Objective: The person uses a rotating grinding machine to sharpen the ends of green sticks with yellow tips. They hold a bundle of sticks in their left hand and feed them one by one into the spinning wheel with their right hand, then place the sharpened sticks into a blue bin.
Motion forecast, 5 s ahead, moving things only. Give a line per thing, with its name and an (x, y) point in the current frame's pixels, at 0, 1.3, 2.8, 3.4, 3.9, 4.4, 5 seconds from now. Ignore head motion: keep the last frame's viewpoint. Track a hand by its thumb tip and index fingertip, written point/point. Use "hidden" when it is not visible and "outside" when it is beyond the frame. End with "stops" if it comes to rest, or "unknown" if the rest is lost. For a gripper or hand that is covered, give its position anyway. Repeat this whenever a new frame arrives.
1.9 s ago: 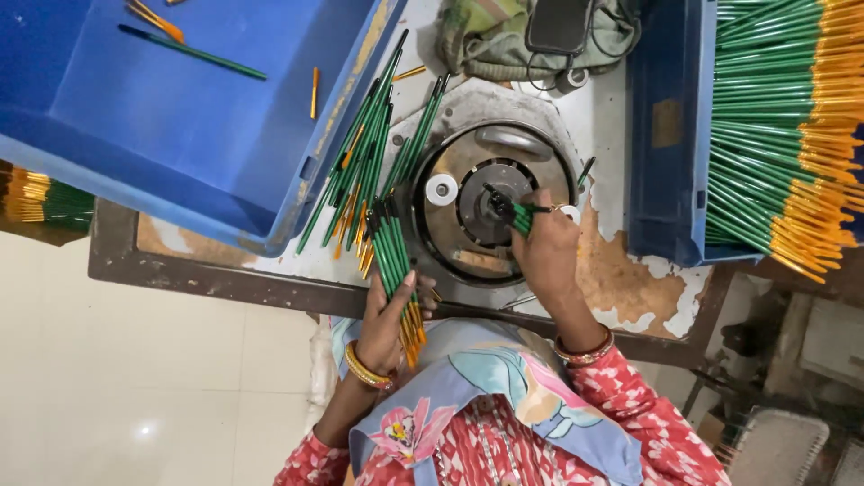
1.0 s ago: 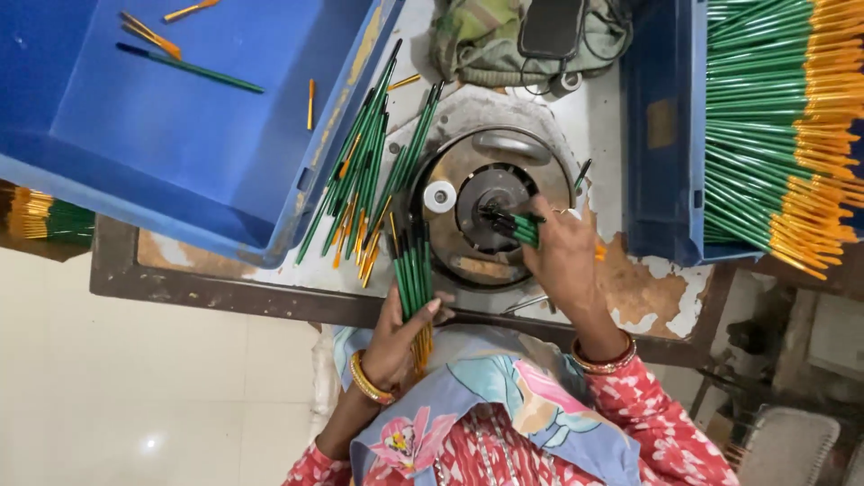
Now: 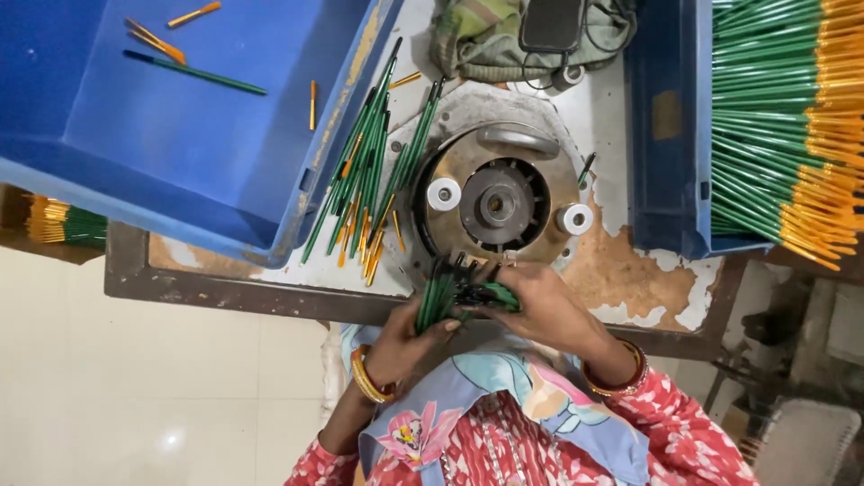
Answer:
bundle of green brushes with yellow tips: (439, 294) (426, 290) (301, 269) (389, 267) (394, 285) (382, 274) (429, 293)
bundle of green brushes with yellow tips: (494, 294) (530, 274) (521, 227) (647, 237) (585, 249) (757, 153) hidden
left hand: (451, 325)/(450, 306) (446, 316)/(447, 291) (312, 259)/(311, 246) (407, 269)/(405, 250) (411, 280)/(403, 254) (399, 284)/(401, 267) (449, 331)/(448, 297)
right hand: (485, 309)/(484, 280) (506, 283)/(514, 260) (523, 244)/(529, 212) (602, 216)/(606, 214) (567, 249)/(586, 241) (705, 145)/(763, 97) (558, 278)/(553, 277)

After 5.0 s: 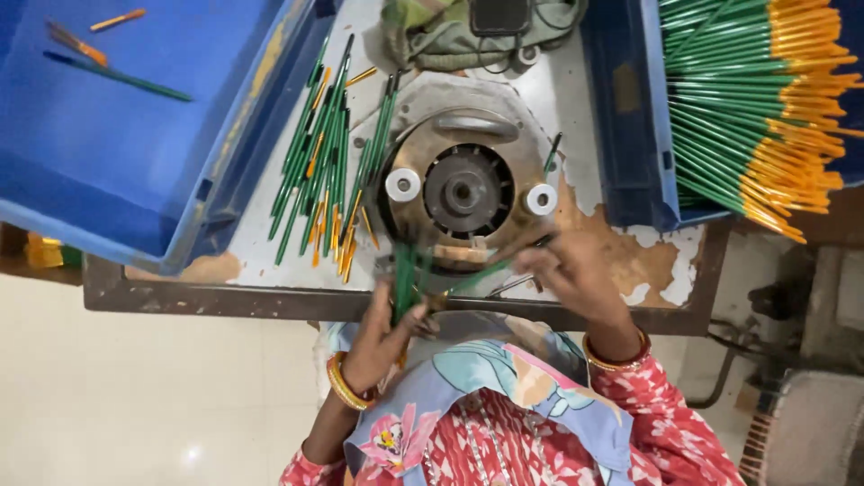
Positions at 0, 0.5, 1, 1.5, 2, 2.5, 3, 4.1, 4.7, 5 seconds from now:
bundle of green brushes with yellow tips: (406, 283) (372, 273) (384, 283) (370, 281) (380, 278) (418, 298) (377, 281) (388, 276) (404, 275) (396, 294)
small bunch of green brushes with yellow tips: (483, 274) (485, 196) (479, 198) (532, 205) (487, 197) (450, 276) (480, 201) (491, 202) (525, 193) (541, 243)
left hand: (429, 318)/(427, 286) (392, 289)/(381, 265) (400, 295)/(398, 281) (393, 294)/(391, 277) (394, 290)/(391, 267) (424, 315)/(422, 297) (394, 297)/(390, 278) (403, 289)/(407, 273) (409, 299)/(410, 283) (417, 306)/(419, 290)
right hand: (521, 252)/(518, 252) (480, 206)/(484, 195) (464, 201)/(457, 192) (515, 218)/(515, 211) (479, 202)/(488, 195) (458, 274)/(457, 251) (485, 218)/(480, 198) (498, 211)/(493, 184) (498, 210)/(501, 190) (472, 264)/(474, 244)

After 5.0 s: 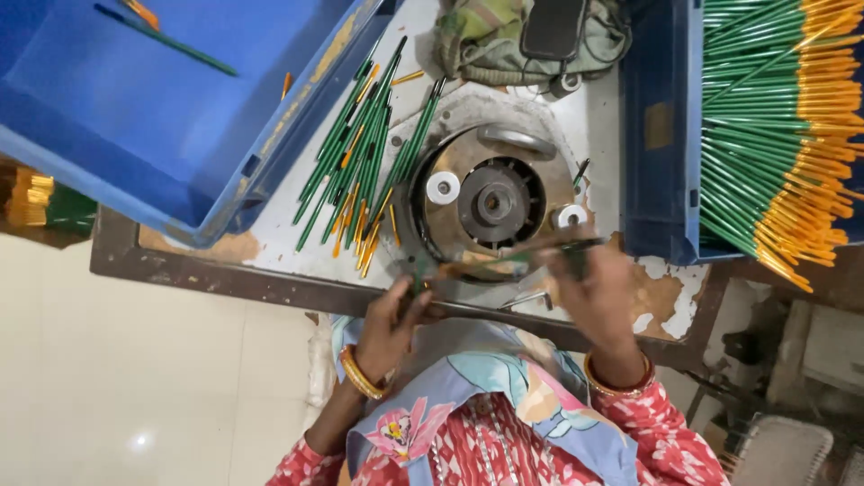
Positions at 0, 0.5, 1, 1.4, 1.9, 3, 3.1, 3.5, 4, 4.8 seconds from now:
bundle of green brushes with yellow tips: (412, 290) (394, 272) (445, 279) hidden hidden hidden hidden hidden hidden hidden
small bunch of green brushes with yellow tips: (570, 257) (517, 207) (497, 269) (513, 210) (512, 200) (743, 137) hidden hidden hidden hidden
bunch of green brush handles: (352, 149) (352, 149) (352, 149) (352, 149) (352, 149) (352, 149) (352, 149) (352, 149) (352, 149) (347, 120)
green brush with yellow tip: hidden hidden hidden hidden hidden (372, 193) (408, 262) (490, 309) (602, 281) (594, 276)
left hand: (432, 305)/(435, 290) (410, 284)/(410, 264) (433, 310)/(436, 295) (432, 300)/(434, 283) (381, 227)/(374, 214) (324, 247)/(320, 241) (349, 287)/(347, 280) (457, 310)/(451, 300) (319, 218)/(260, 202) (362, 146)/(330, 99)
right hand: (498, 269)/(503, 249) (511, 218)/(516, 198) (480, 255)/(492, 248) (517, 225)/(521, 197) (509, 218)/(518, 198) (701, 157)/(759, 122) unknown

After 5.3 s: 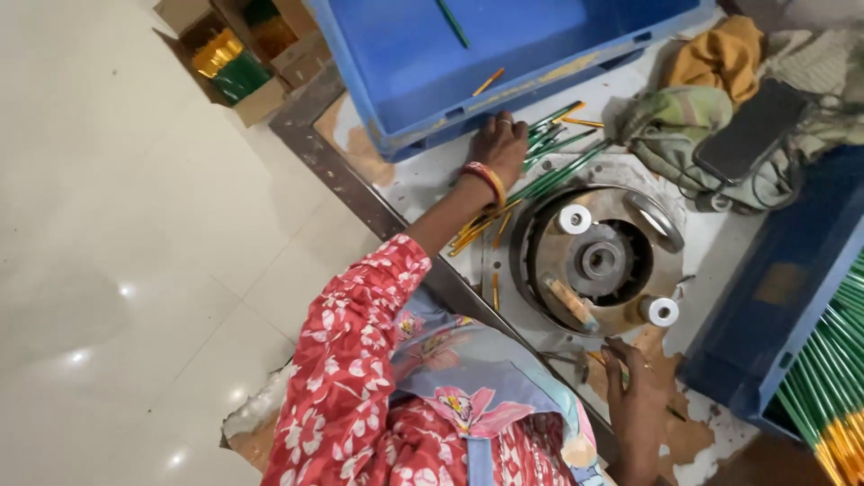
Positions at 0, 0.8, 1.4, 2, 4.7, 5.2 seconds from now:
bunch of green brush handles: (529, 143) (522, 154) (601, 179) (581, 321) hidden (576, 377)
green brush with yellow tip: (637, 383) (636, 386) (698, 421) stops
left hand: (519, 162)/(516, 129) (503, 154)/(511, 139) (577, 195)/(571, 164) (586, 318)/(584, 316) unknown
right hand: (609, 357)/(617, 348) (598, 366)/(602, 351) (663, 318)/(746, 283) (626, 237)/(640, 208) unknown

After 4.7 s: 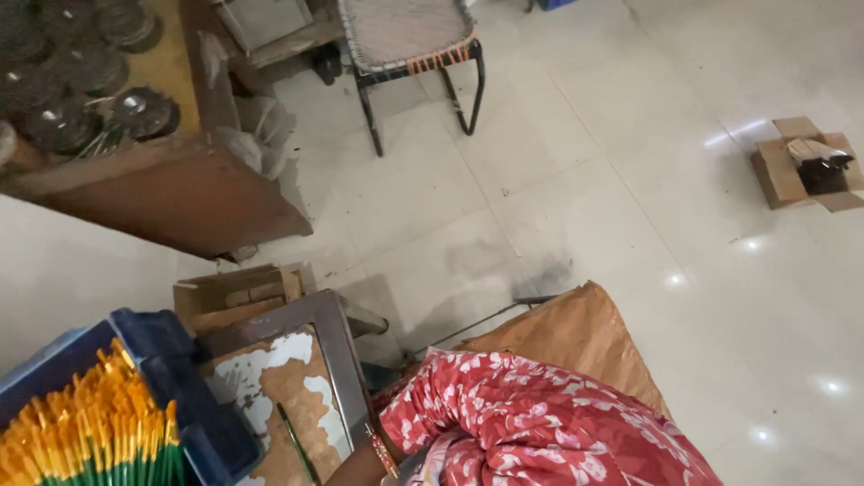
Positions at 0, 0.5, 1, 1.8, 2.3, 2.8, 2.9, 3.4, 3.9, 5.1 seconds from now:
bunch of green brush handles: hidden outside outside outside outside outside outside outside outside (19, 474)

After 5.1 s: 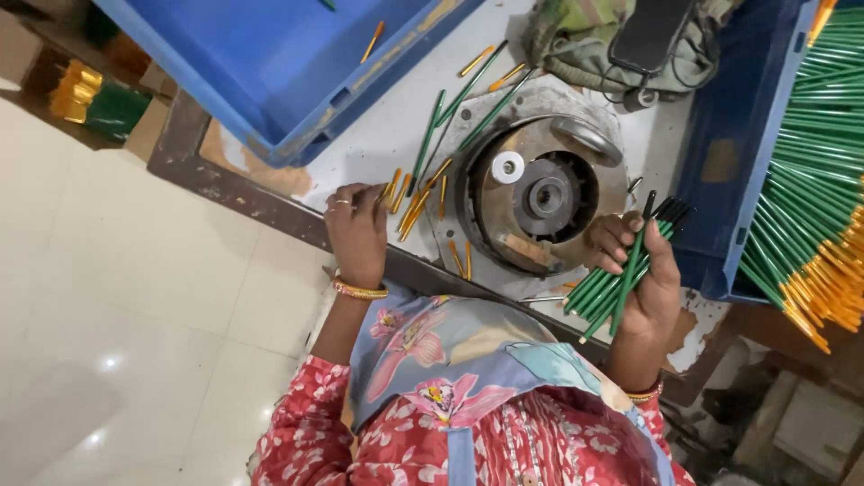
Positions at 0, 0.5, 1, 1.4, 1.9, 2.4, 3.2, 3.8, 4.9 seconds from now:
bunch of green brush handles: (621, 270) (644, 273) (667, 283) (660, 286) (573, 220) (578, 215) (559, 307) (602, 300) (637, 321)
green brush handle with black end: (632, 263) (637, 268) (601, 259) (596, 260) (474, 171) (463, 221) (369, 179) (412, 214) (523, 233)
yellow brush tip: (381, 196) (458, 219) (525, 257) (524, 244) hidden hidden hidden (434, 289) (527, 319)
yellow brush tip: hidden (398, 190) (398, 190) (398, 190) (398, 190) (398, 190) (375, 194) (447, 210) (549, 233)
left hand: (388, 207)/(381, 187) (445, 234)/(446, 209) (521, 262)/(533, 252) (521, 253)/(530, 233) (501, 177)/(497, 149) (479, 223)/(475, 207) (378, 200)/(363, 194) (460, 229)/(458, 225) (542, 224)/(555, 250)
right hand: (656, 227)/(638, 235) (677, 233)/(652, 234) (655, 256)/(662, 254) (624, 263)/(636, 264) (567, 229)/(583, 197) (570, 220)/(582, 202) (560, 290)/(547, 292) (612, 267)/(603, 262) (606, 280)/(619, 280)

